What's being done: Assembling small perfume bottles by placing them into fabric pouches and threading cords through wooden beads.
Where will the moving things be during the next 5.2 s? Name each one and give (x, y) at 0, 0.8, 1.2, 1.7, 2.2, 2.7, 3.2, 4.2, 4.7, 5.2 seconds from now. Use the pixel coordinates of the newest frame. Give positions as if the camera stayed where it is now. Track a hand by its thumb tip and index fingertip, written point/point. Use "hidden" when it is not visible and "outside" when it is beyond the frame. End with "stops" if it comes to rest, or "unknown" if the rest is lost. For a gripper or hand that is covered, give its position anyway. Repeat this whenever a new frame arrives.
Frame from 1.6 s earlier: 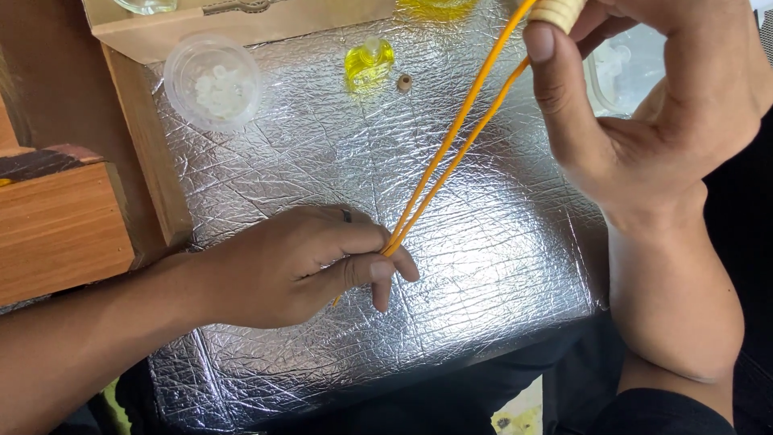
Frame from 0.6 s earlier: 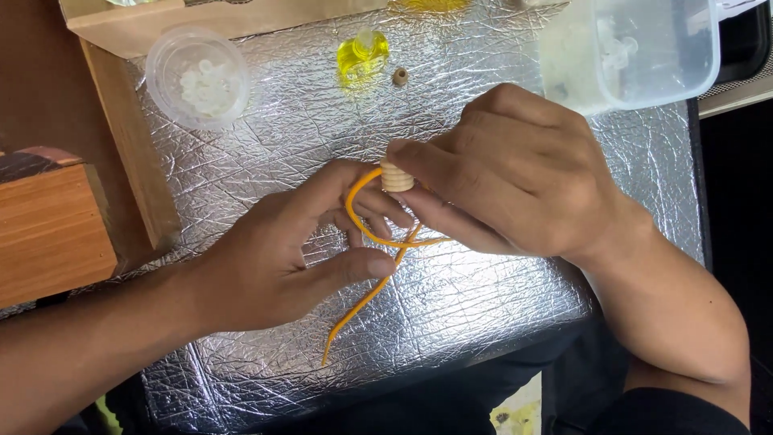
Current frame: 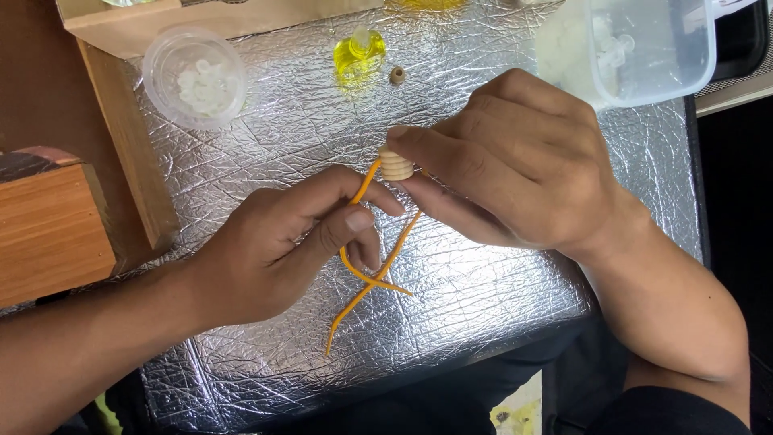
ribbed wooden bottle cap: (396, 164) (404, 150) (409, 144) (410, 143) (414, 137) (423, 127) (426, 121) (423, 122) (399, 156) (391, 169)
orange cord: (360, 196) (366, 189) (368, 186) (371, 186) (379, 188) (380, 181) (382, 176) (382, 178) (352, 198) (357, 192)
left hand: (362, 218)/(395, 214) (366, 228)/(384, 238) (368, 228)/(380, 248) (368, 228)/(377, 252) (371, 238)/(382, 256) (370, 230)/(378, 255) (370, 231)/(378, 253) (371, 232)/(382, 253) (363, 221)/(396, 188) (355, 211)/(399, 182)
right hand: (401, 171)/(402, 144) (402, 157)/(415, 129) (407, 156)/(419, 122) (408, 159)/(422, 120) (411, 131)/(433, 115) (417, 125)/(444, 108) (420, 117)/(443, 97) (419, 119)/(441, 101) (397, 157)/(408, 139) (386, 177)/(400, 150)

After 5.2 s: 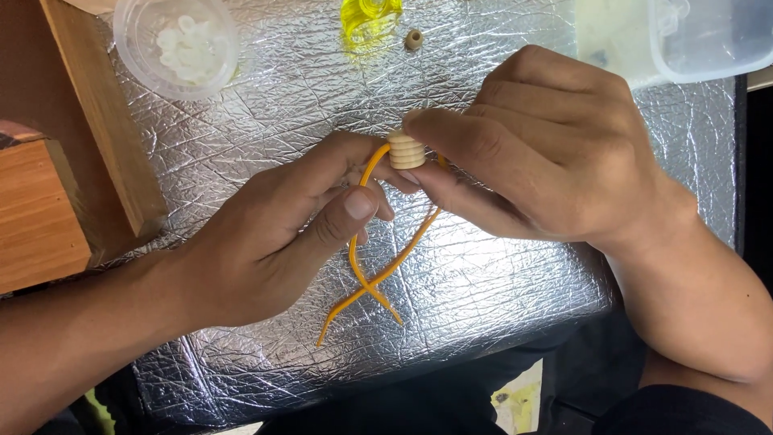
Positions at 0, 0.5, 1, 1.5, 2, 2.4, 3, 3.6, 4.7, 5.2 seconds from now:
ribbed wooden bottle cap: (406, 150) (406, 156) (405, 157) (403, 160) (409, 157) (418, 146) (402, 176) (395, 193) (394, 199) (389, 199)
orange cord: (366, 176) (369, 174) (370, 175) (377, 187) (381, 199) (375, 188) (368, 230) (364, 243) (363, 259) (362, 244)
left hand: (365, 201)/(414, 165) (363, 195)/(416, 174) (362, 198)/(417, 179) (379, 215)/(424, 200) (375, 233)/(387, 261) (379, 215)/(413, 187) (357, 196)/(422, 145) (361, 208)/(428, 158) (367, 215)/(419, 199) (361, 203)/(416, 162)
right hand: (400, 159)/(417, 127) (399, 166)/(415, 132) (397, 169)/(416, 133) (396, 168)/(416, 136) (404, 172)/(420, 135) (406, 155)/(426, 123) (395, 193)/(410, 150) (394, 201)/(400, 167) (385, 210)/(402, 168) (383, 197)/(387, 175)

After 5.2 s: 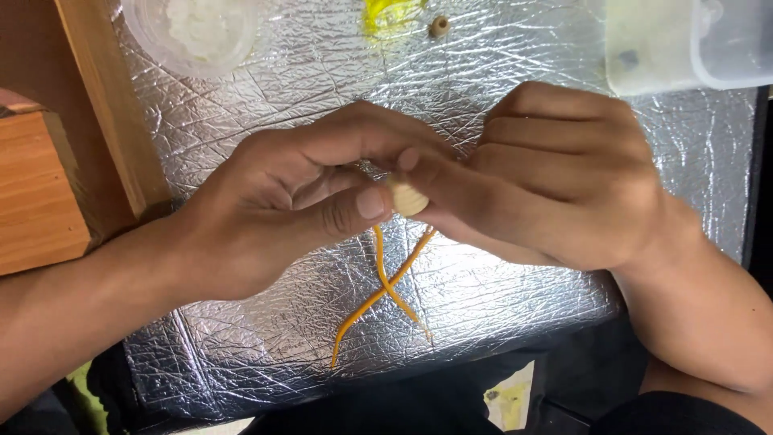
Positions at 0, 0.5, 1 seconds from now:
ribbed wooden bottle cap: (408, 196) (409, 211) (454, 154)
orange cord: (379, 242) (405, 255) (408, 200)
left hand: (385, 199)/(440, 159) (398, 217)/(427, 207) (406, 226)/(454, 232)
right hand: (402, 193)/(407, 171) (403, 225)/(408, 184) (449, 180)/(475, 131)

